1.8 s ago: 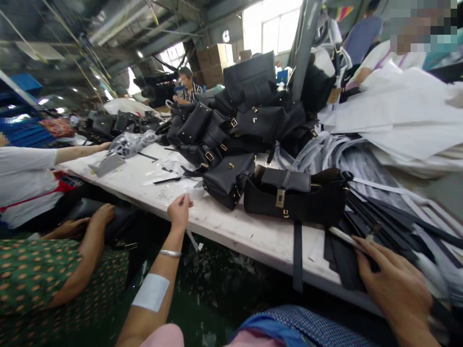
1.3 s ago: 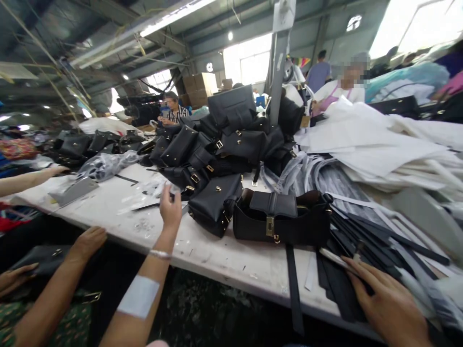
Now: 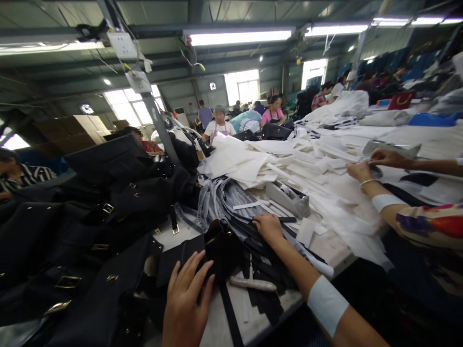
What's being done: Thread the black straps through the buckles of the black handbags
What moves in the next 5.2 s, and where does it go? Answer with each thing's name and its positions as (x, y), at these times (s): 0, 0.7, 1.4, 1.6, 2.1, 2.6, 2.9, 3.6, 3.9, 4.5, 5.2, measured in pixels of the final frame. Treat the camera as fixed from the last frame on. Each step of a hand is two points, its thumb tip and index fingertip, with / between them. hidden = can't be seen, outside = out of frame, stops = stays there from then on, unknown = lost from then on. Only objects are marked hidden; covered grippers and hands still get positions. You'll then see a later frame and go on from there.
black strap in clear plastic sleeve: hidden (269, 265) (268, 282) (269, 279) (283, 291) (320, 342) outside outside outside outside outside
left hand: (211, 279)/(216, 260) (258, 235)/(267, 232) (251, 246)/(262, 241) (250, 244)/(262, 239) (280, 269)/(289, 269) outside (280, 293)/(286, 287) outside outside outside/(299, 335) outside
right hand: (255, 220)/(254, 220) (298, 319)/(289, 332) outside outside (320, 343)/(304, 346) (307, 283)/(296, 284) outside (347, 346)/(320, 321) outside/(339, 333) outside outside

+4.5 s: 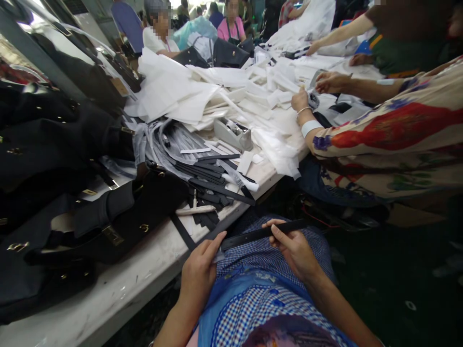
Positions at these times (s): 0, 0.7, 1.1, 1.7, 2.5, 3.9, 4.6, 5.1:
black strap in clear plastic sleeve: (239, 241) (239, 256) (244, 250) (253, 254) (247, 256) (227, 269) (229, 250) (227, 252)
left hand: (207, 261)/(224, 232) (233, 270)/(231, 242) (228, 263)/(232, 246) (240, 259)/(241, 290) (238, 259)/(239, 288) (217, 270)/(214, 307) (214, 263)/(217, 266) (212, 264)/(214, 259)
right hand: (272, 226)/(267, 224) (282, 230)/(278, 225) (286, 236)/(282, 227) (296, 216)/(287, 236) (291, 216)/(279, 227) (259, 234)/(260, 244) (258, 243)/(254, 233) (259, 240)/(254, 230)

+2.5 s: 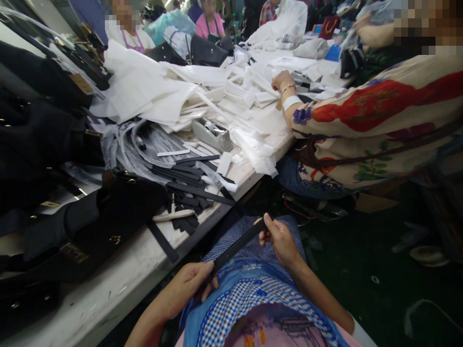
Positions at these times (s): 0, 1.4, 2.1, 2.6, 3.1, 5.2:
black handbag with gold clasp: (81, 234) (81, 234) (81, 234) (81, 234) (81, 234) (104, 215)
black strap in clear plastic sleeve: (224, 257) (206, 272) (209, 253) (207, 255) (201, 267) (57, 332)
left hand: (215, 262)/(217, 290) (196, 274)/(193, 312) (193, 268)/(198, 270) (191, 269)/(195, 264) (198, 275)/(199, 274) (56, 238)/(77, 225)
right hand: (265, 215)/(256, 225) (237, 234)/(240, 243) (236, 243)/(233, 234) (237, 240)/(234, 231) (241, 237)/(237, 232) unknown

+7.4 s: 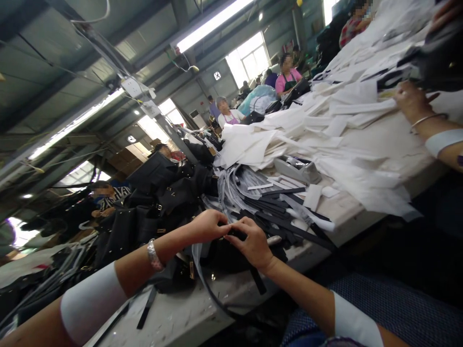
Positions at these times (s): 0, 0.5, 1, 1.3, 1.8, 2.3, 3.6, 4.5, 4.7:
black strap in clear plastic sleeve: (201, 275) (205, 274) (214, 284) (212, 288) (214, 294) (212, 295) (220, 299) stops
white-handled awl tool: hidden hidden hidden hidden hidden (271, 242) (271, 242) (271, 242) (262, 236)
left hand: (231, 227)/(222, 234) (232, 230)/(224, 237) (235, 239)/(234, 226) (236, 243)/(235, 235) (237, 247)/(234, 240) (235, 247)/(233, 238) (228, 247)/(225, 237) stops
right hand: (227, 234)/(228, 228) (227, 238)/(228, 231) (235, 238)/(233, 233) (235, 236)/(233, 237) (240, 242)/(237, 245) (272, 240)/(270, 241) (233, 245)/(234, 245) (237, 242)/(237, 244) (258, 239)/(254, 239)

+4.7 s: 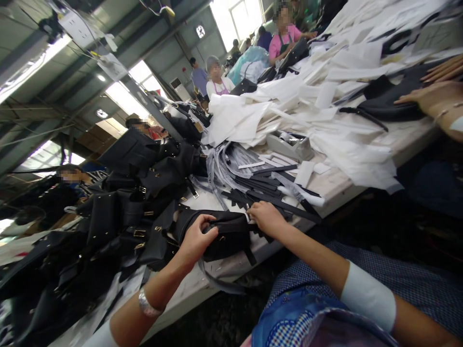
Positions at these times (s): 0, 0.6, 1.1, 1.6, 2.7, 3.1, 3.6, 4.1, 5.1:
black handbag with gold clasp: (217, 236) (217, 235) (217, 235) (212, 237) (214, 231) (214, 231) (214, 231) (214, 231) (224, 223)
black strap in clear plastic sleeve: (213, 280) (212, 281) (211, 281) (218, 283) (212, 279) (228, 247) (246, 248) (252, 244) (230, 228)
white-handled awl tool: (252, 214) (260, 196) (251, 216) (237, 226) hidden hidden hidden hidden hidden
left hand: (218, 228)/(216, 221) (217, 226)/(216, 219) (218, 227)/(217, 218) (220, 231)/(219, 216) (207, 213)/(209, 201) (212, 220)/(204, 197) (232, 292)/(244, 301) (228, 299)/(232, 301) (158, 217)/(164, 211)
right hand: (249, 217)/(245, 217) (268, 198)/(264, 195) (235, 223)/(237, 230) (227, 231)/(223, 231) (238, 202)/(237, 186) (223, 263)/(232, 270) (248, 198)/(254, 210) (224, 282)/(228, 268) (215, 256)/(221, 262)

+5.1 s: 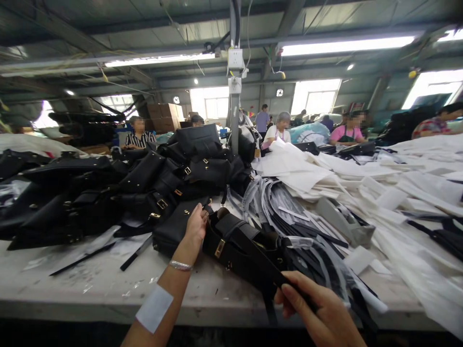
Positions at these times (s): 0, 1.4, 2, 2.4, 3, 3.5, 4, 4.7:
black handbag with gold clasp: (242, 251) (237, 247) (240, 249) (234, 257) (233, 257) (232, 255) (233, 255) (236, 261)
black strap in clear plastic sleeve: (300, 265) (271, 233) (287, 231) (284, 250) (272, 251) (270, 247) (270, 247) (284, 239)
left hand: (202, 203)/(206, 201) (217, 198)/(231, 191) (225, 193)/(227, 197) (224, 199)/(227, 196) (220, 211)/(225, 205) (215, 204)/(224, 203) (217, 205)/(223, 201) (244, 224)/(246, 220)
right hand: (283, 285)/(277, 296) (261, 232)/(257, 246) (271, 231)/(267, 237) (259, 237)/(258, 256) (248, 237)/(245, 255) (248, 230)/(243, 246) (248, 233)/(247, 250) (241, 214)/(246, 199)

